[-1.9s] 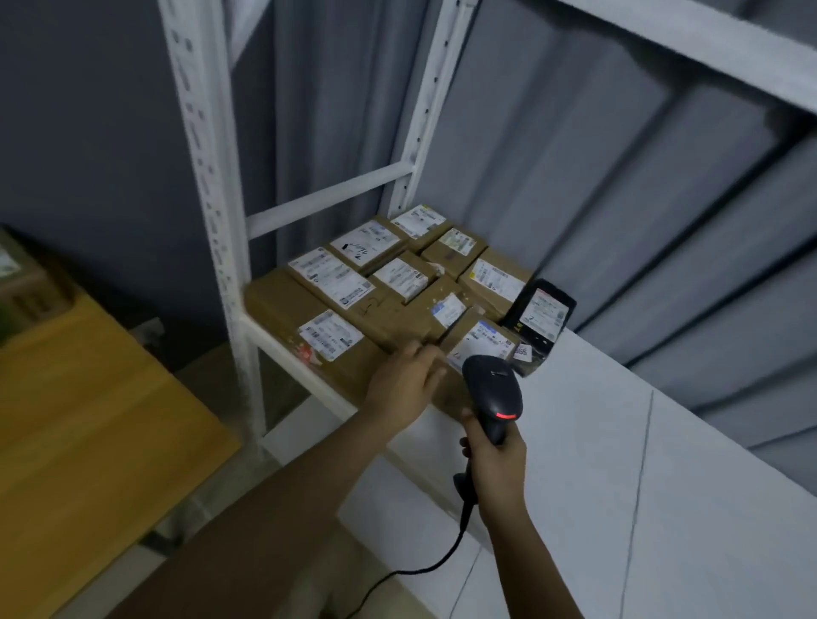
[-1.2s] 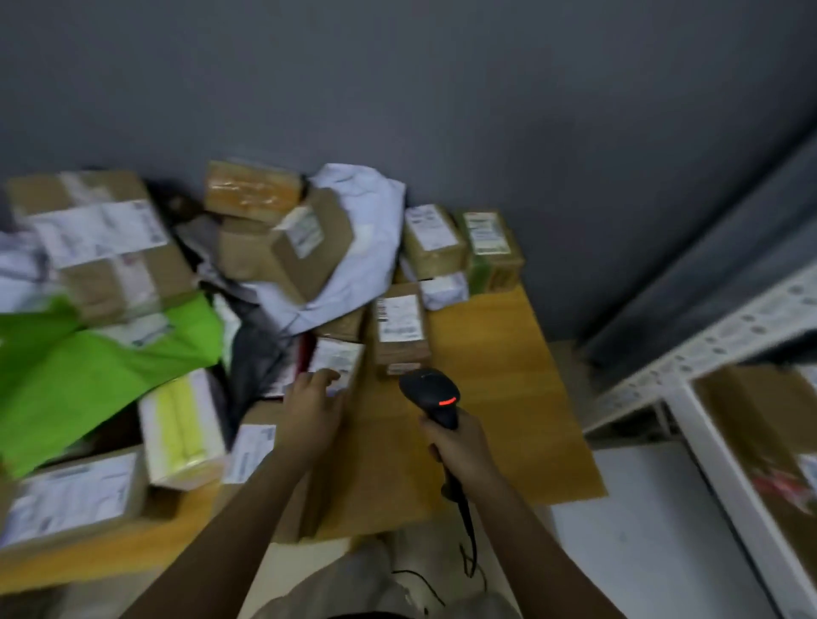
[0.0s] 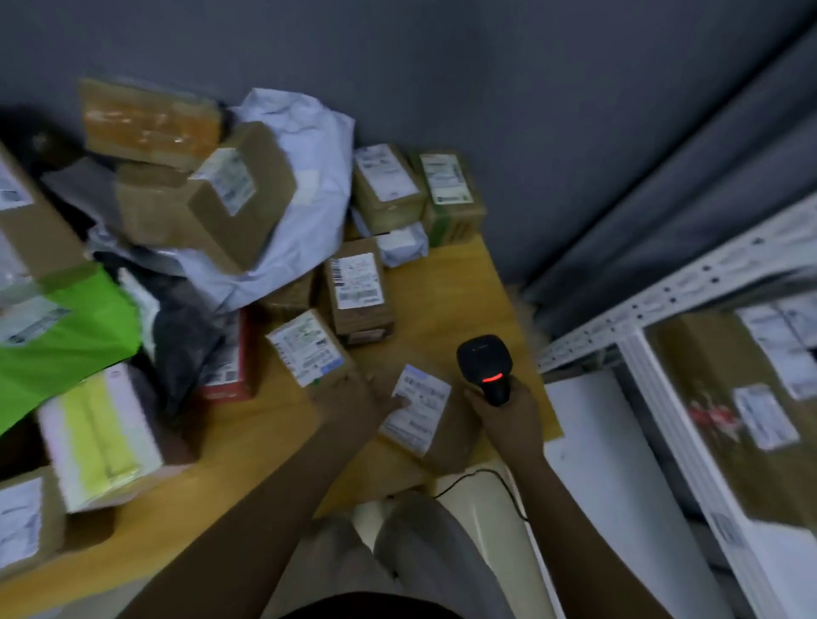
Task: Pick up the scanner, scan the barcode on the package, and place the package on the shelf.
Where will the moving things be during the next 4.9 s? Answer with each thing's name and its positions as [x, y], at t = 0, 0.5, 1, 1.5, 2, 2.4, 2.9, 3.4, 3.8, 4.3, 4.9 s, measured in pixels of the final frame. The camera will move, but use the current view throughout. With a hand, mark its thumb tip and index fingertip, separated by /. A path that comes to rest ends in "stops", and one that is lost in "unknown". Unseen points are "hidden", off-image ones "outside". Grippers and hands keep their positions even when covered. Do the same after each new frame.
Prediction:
black handheld barcode scanner: [489, 373] [524, 352] [485, 391] [526, 368] [608, 435] outside outside outside outside outside outside
wide brown cardboard box with white label: [428, 415] [440, 375] [439, 374] [442, 372] [515, 382] outside outside outside outside outside outside
left hand: [414, 396]/[366, 394] [417, 366]/[395, 350] [402, 343]/[399, 339] [415, 358]/[398, 345] [496, 355]/[475, 332] outside outside outside outside outside outside
right hand: [468, 393]/[485, 403] [505, 370]/[514, 376] [462, 419]/[469, 413] [496, 380]/[508, 393] [572, 421]/[579, 430] outside outside outside outside outside outside

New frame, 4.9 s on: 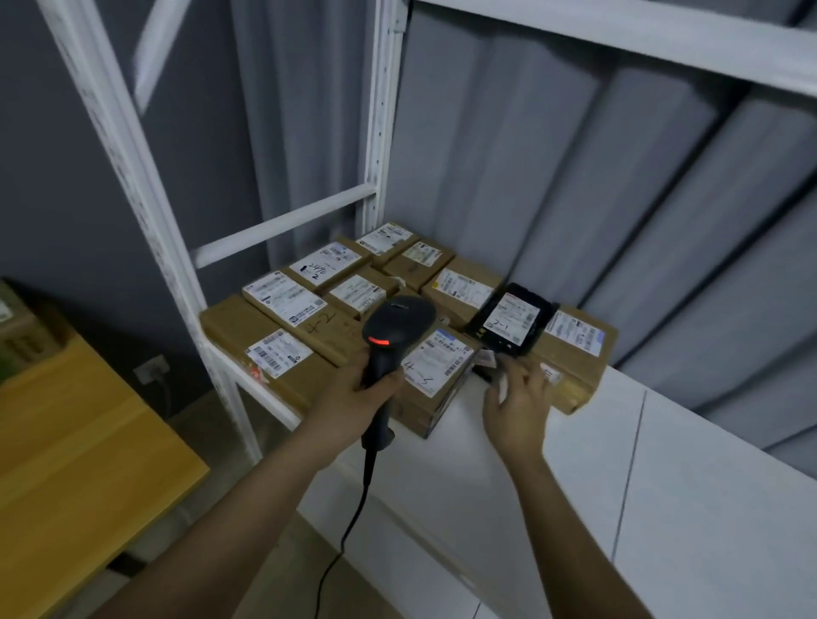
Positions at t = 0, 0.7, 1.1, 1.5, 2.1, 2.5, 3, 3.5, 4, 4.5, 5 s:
black handheld barcode scanner: [389, 342] outside outside outside outside outside outside [24, 438] [377, 465] [454, 472] [313, 430]
small cardboard box with blue-marked label and green dot: outside outside outside outside outside outside outside outside [266, 456] [385, 443] [370, 436]
left hand: [402, 371]/[401, 357] outside outside outside outside outside outside outside [262, 505]/[278, 404] [360, 427]/[391, 406] [233, 422]/[246, 393]
right hand: [497, 387]/[502, 359] outside outside outside outside outside outside outside/[6, 480] [347, 454]/[354, 464] [418, 480]/[427, 483] [286, 459]/[298, 471]

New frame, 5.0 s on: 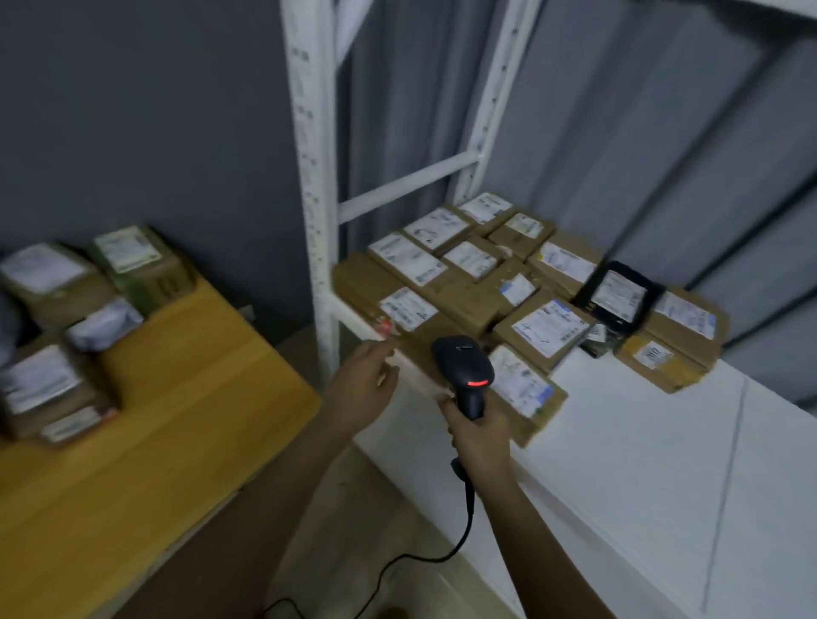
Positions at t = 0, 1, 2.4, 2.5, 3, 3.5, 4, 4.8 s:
black handheld barcode scanner: [466, 379] [147, 392] [68, 359] [72, 357] [120, 337] [155, 342] [302, 345] [696, 467]
dark brown cardboard box labelled 3-3: [54, 391] [59, 384] [111, 399] [112, 398] [114, 395] [117, 405] [225, 344] [627, 403]
left hand: [393, 365]/[401, 342] [62, 406]/[50, 398] [41, 424]/[48, 398] [39, 422]/[50, 398] [49, 413]/[28, 402] [49, 410]/[32, 421] [191, 341]/[154, 308] [608, 356]/[609, 349]
right hand: [442, 402]/[454, 413] [129, 419]/[142, 420] [84, 384]/[100, 361] [86, 384]/[104, 359] [116, 366]/[134, 361] [135, 370]/[155, 365] [265, 355]/[283, 361] [643, 443]/[640, 451]

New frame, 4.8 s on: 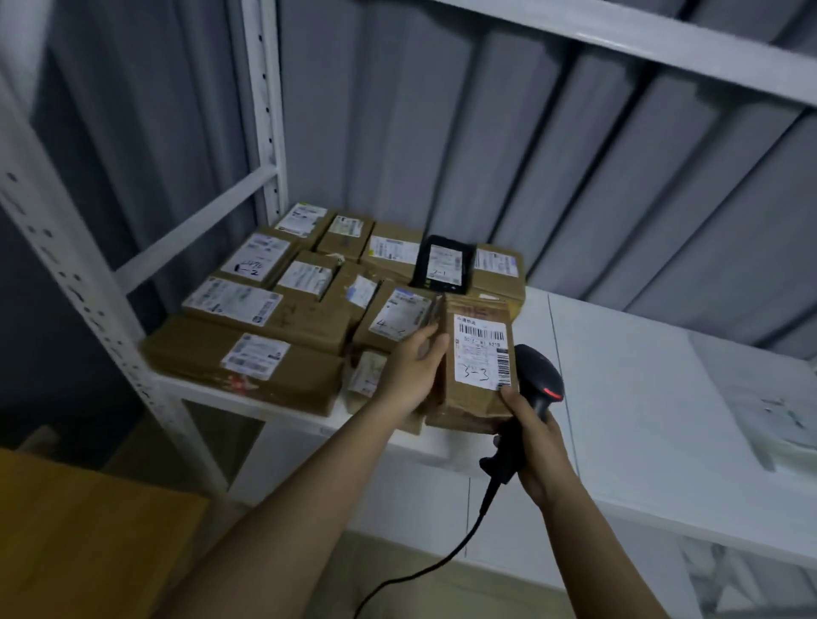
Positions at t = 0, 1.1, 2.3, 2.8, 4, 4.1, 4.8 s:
black handheld barcode scanner: [535, 389] [499, 364] outside outside outside outside outside
dark brown cardboard box labelled 3-3: [475, 361] [456, 347] hidden hidden hidden hidden hidden
left hand: [446, 332]/[445, 322] [416, 399]/[392, 350] outside outside outside outside outside
right hand: [496, 391]/[497, 395] [469, 366]/[476, 377] outside outside outside outside outside

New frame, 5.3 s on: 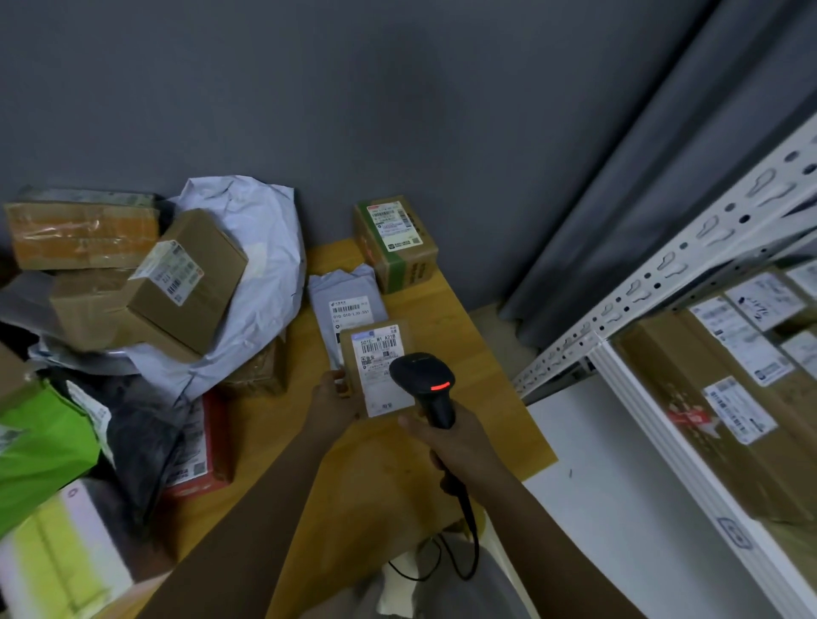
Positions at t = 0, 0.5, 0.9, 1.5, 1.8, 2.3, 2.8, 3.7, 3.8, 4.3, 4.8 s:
black handheld barcode scanner: [428, 387] [430, 386] [440, 358] [724, 457] outside outside outside [706, 452] [603, 407] [422, 356] [379, 320]
small taped cardboard box with long white label: [380, 369] [380, 368] [382, 369] [639, 389] outside outside outside outside stops
left hand: [367, 393]/[346, 376] [367, 393]/[348, 376] [365, 383]/[348, 368] [635, 425]/[603, 362] outside outside outside [589, 401]/[581, 385] [484, 370]/[480, 355] [336, 354]/[314, 345] [318, 361]/[305, 350]
right hand: [400, 420]/[420, 421] [408, 415]/[426, 423] [411, 377]/[425, 381] [671, 436]/[665, 452] outside outside outside [676, 474]/[682, 487] [581, 432]/[585, 442] [407, 378]/[412, 385] [358, 342]/[372, 349]

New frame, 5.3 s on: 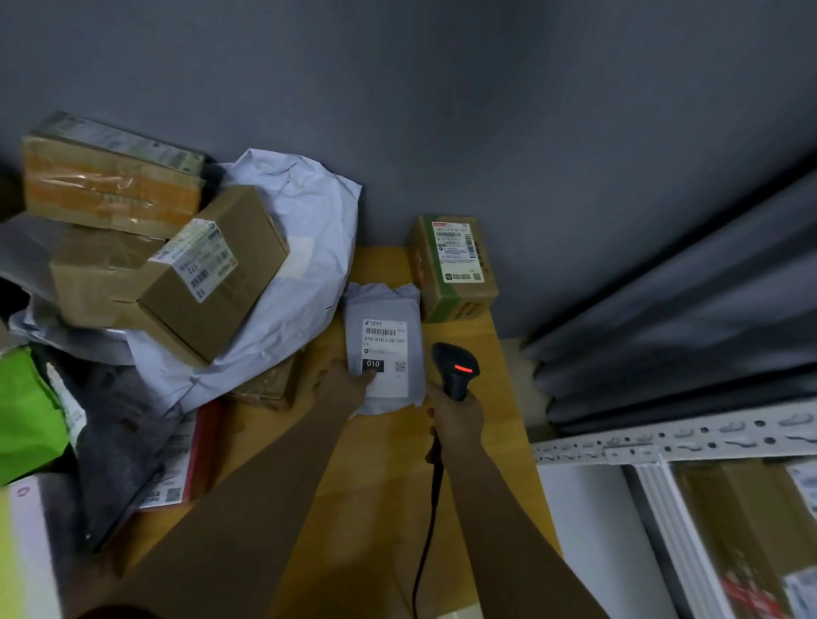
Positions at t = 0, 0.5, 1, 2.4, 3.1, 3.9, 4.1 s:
black handheld barcode scanner: [454, 371] [558, 468] outside outside outside outside [665, 464]
small grey plastic mailer bag: [384, 347] [488, 435] outside outside outside hidden hidden
left hand: [374, 367]/[357, 381] [444, 451]/[430, 462] outside outside outside outside [494, 497]/[497, 479]
right hand: [421, 389]/[432, 399] [515, 467]/[514, 482] outside outside outside outside [632, 470]/[615, 477]

